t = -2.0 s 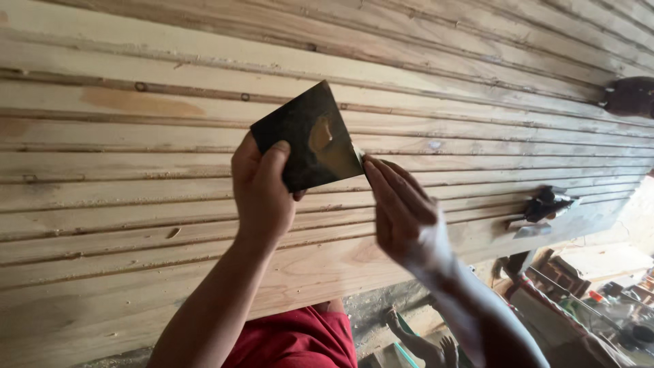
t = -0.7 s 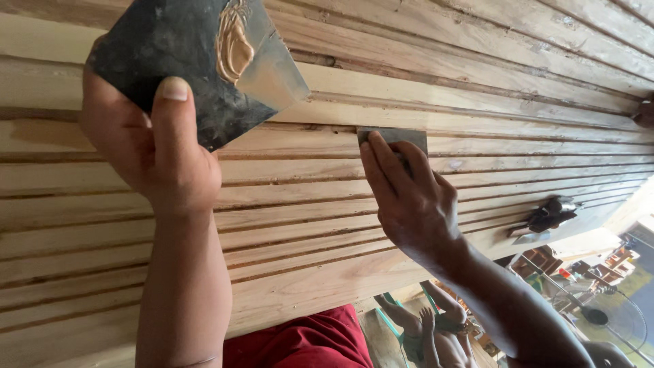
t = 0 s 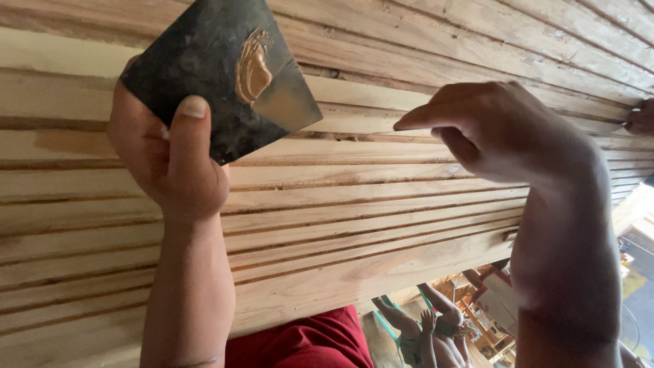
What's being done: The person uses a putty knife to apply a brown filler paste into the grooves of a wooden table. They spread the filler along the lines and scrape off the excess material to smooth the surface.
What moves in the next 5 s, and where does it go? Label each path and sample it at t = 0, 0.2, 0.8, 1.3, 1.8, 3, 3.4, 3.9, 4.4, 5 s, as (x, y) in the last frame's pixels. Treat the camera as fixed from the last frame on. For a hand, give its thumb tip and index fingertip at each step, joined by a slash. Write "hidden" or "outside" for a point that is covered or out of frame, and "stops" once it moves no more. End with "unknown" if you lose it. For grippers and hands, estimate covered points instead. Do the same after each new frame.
large dark square metal plate with brown filler: (222, 78) (227, 79) (224, 81) (218, 80) (217, 80) (218, 82) (222, 83) (281, 103) (288, 104) (173, 71)
small metal putty scraper: (429, 129) (403, 139) (383, 143) (400, 141) (357, 141) (361, 141) (350, 145) (358, 130) (322, 162) (331, 139)
left hand: (190, 100)/(196, 92) (194, 102)/(196, 83) (193, 98)/(197, 84) (186, 102)/(186, 74) (186, 100)/(186, 73) (184, 102)/(183, 74) (190, 103)/(192, 79) (255, 109)/(266, 91) (263, 106)/(275, 94) (143, 91)/(144, 68)
right hand: (429, 129)/(396, 129) (428, 139)/(390, 137) (409, 145)/(371, 137) (408, 136)/(375, 134) (387, 150)/(355, 139) (392, 152)/(356, 137) (378, 151)/(344, 149) (412, 137)/(366, 133) (360, 169)/(318, 172) (366, 156)/(329, 140)

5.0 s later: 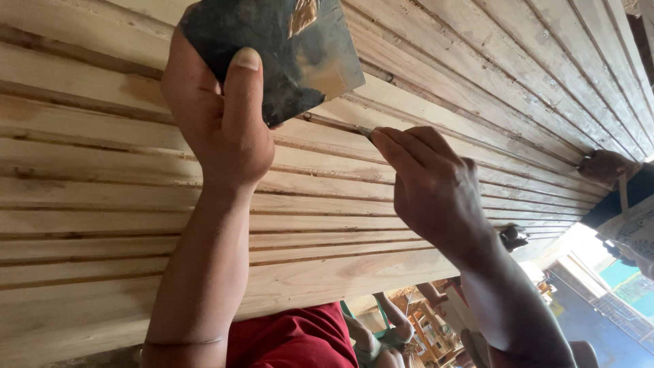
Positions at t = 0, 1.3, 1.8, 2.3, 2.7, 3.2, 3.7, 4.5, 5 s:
large dark square metal plate with brown filler: (274, 46) outside outside outside (298, 20) (279, 36) outside outside outside
small metal putty scraper: (376, 136) (331, 132) (328, 135) (357, 123) (389, 108) (355, 143) (320, 126) (315, 127) (414, 95)
left hand: (242, 58)/(248, 37) outside outside outside (259, 5)/outside (245, 15)/(267, 7) outside/(159, 5) outside outside
right hand: (404, 155)/(376, 136) (359, 154)/(325, 133) (326, 168)/(300, 135) (364, 121)/(331, 114) (396, 125)/(404, 80) (409, 144)/(354, 139) (357, 154)/(322, 126) (351, 135)/(310, 125) (412, 99)/(406, 57)

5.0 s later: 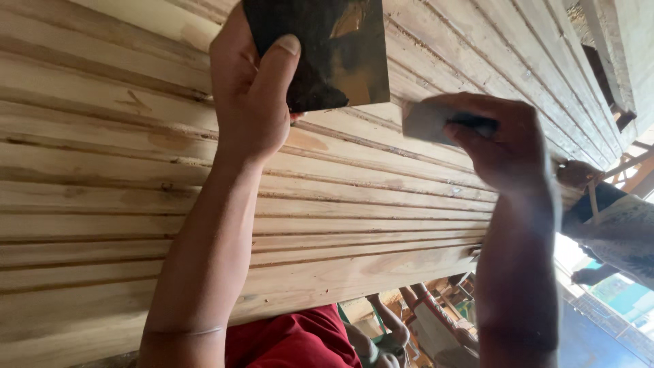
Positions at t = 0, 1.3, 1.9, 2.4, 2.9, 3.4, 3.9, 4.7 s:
large dark square metal plate with brown filler: (322, 49) outside (168, 10) (172, 11) (182, 15) (396, 106) (407, 22) (396, 40)
small metal putty scraper: (443, 124) (315, 131) (301, 130) (302, 126) (396, 127) (459, 153) (464, 132) (429, 117)
left hand: (289, 38)/(306, 25) outside/(103, 8) outside/(106, 32) outside/(109, 21) (136, 4)/(157, 4) (371, 99)/(388, 89) (384, 19)/(393, 17) (375, 31)/(366, 30)
right hand: (442, 127)/(437, 96) (346, 154)/(317, 129) (316, 146)/(296, 125) (329, 140)/(293, 125) (398, 137)/(378, 105) (469, 164)/(461, 145) (485, 140)/(465, 125) (442, 126)/(431, 112)

